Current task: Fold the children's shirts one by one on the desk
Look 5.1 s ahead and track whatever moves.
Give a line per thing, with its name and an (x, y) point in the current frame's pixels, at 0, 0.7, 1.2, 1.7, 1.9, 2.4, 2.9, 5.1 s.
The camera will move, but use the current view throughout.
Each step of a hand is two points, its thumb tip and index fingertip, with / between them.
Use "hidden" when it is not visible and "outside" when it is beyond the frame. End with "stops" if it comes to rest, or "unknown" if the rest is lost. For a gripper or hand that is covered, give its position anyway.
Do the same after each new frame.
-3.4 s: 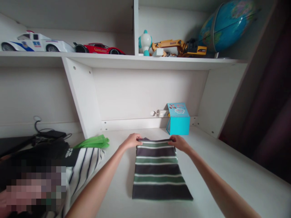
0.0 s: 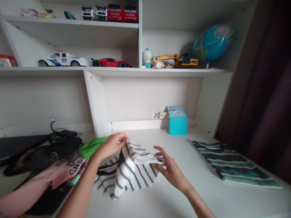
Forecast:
white shirt with black stripes: (132, 167) (160, 189) (166, 150) (168, 168) (171, 172) (165, 169) (161, 168) (172, 169)
left hand: (127, 142)/(130, 140) (142, 154)/(140, 161) (134, 124)/(132, 124) (134, 191)/(144, 180) (156, 168)/(160, 162) (129, 141)/(131, 137) (146, 151)/(144, 145) (148, 131)/(147, 131)
right hand: (157, 163)/(154, 150) (197, 192)/(195, 181) (203, 122)/(198, 121) (227, 194)/(215, 179) (200, 179)/(192, 170) (184, 172)/(182, 163) (168, 157)/(169, 149) unknown

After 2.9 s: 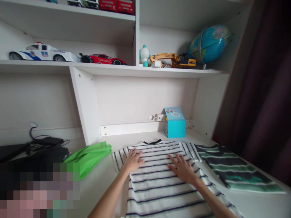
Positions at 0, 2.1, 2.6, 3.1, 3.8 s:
white shirt with black stripes: (161, 177) (174, 176) (177, 178) (172, 176) (173, 181)
left hand: (145, 160)/(142, 152) (146, 136)/(145, 135) (151, 140)/(151, 139) (154, 162)/(153, 154) (154, 163)/(153, 154)

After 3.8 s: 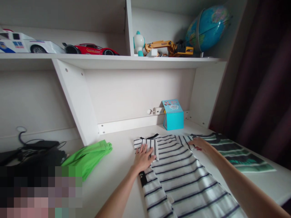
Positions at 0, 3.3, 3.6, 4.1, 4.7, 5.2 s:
white shirt with black stripes: (175, 171) (162, 171) (165, 183) (168, 189) (181, 194) (169, 185)
left hand: (156, 156)/(154, 148) (165, 150)/(160, 141) (161, 164)/(156, 152) unknown
right hand: (188, 139)/(190, 140) (185, 209)/(177, 188) outside/(180, 192) outside (195, 165)/(188, 170) (175, 155)/(175, 153)

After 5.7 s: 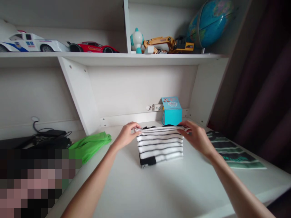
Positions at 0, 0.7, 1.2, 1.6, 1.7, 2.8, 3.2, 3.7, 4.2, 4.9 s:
white shirt with black stripes: (161, 144) (156, 151) (161, 165) (160, 160) (161, 160) (222, 144) (220, 148) stops
bright green Cheers T-shirt: (90, 145) (90, 145) (90, 145) (90, 145) (90, 145) (90, 145) (90, 145) (90, 145) (85, 147) (145, 157)
left hand: (140, 134)/(141, 132) (171, 181)/(173, 177) (148, 158)/(145, 147) (146, 155)/(142, 147) (145, 158)/(143, 155) unknown
right hand: (179, 132)/(177, 129) (178, 157)/(171, 156) (170, 162)/(166, 152) (175, 158)/(176, 152) (180, 160)/(181, 159) (251, 142)/(244, 135) (223, 145)/(221, 139) (214, 153)/(213, 145) (218, 149)/(217, 146) (177, 173)/(168, 157)

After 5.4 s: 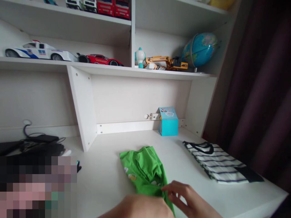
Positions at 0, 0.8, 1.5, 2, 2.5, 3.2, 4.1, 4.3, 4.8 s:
bright green Cheers T-shirt: (145, 173) (149, 172) (151, 171) (148, 164) (145, 157) (141, 155) (145, 156) stops
right hand: (171, 195)/(163, 189) (159, 161)/(158, 165) (168, 145)/(166, 148) (175, 144)/(176, 139) (151, 146)/(152, 141) (150, 163)/(146, 158) (183, 164)/(176, 163) (198, 167)/(197, 169) (135, 175)/(131, 174)

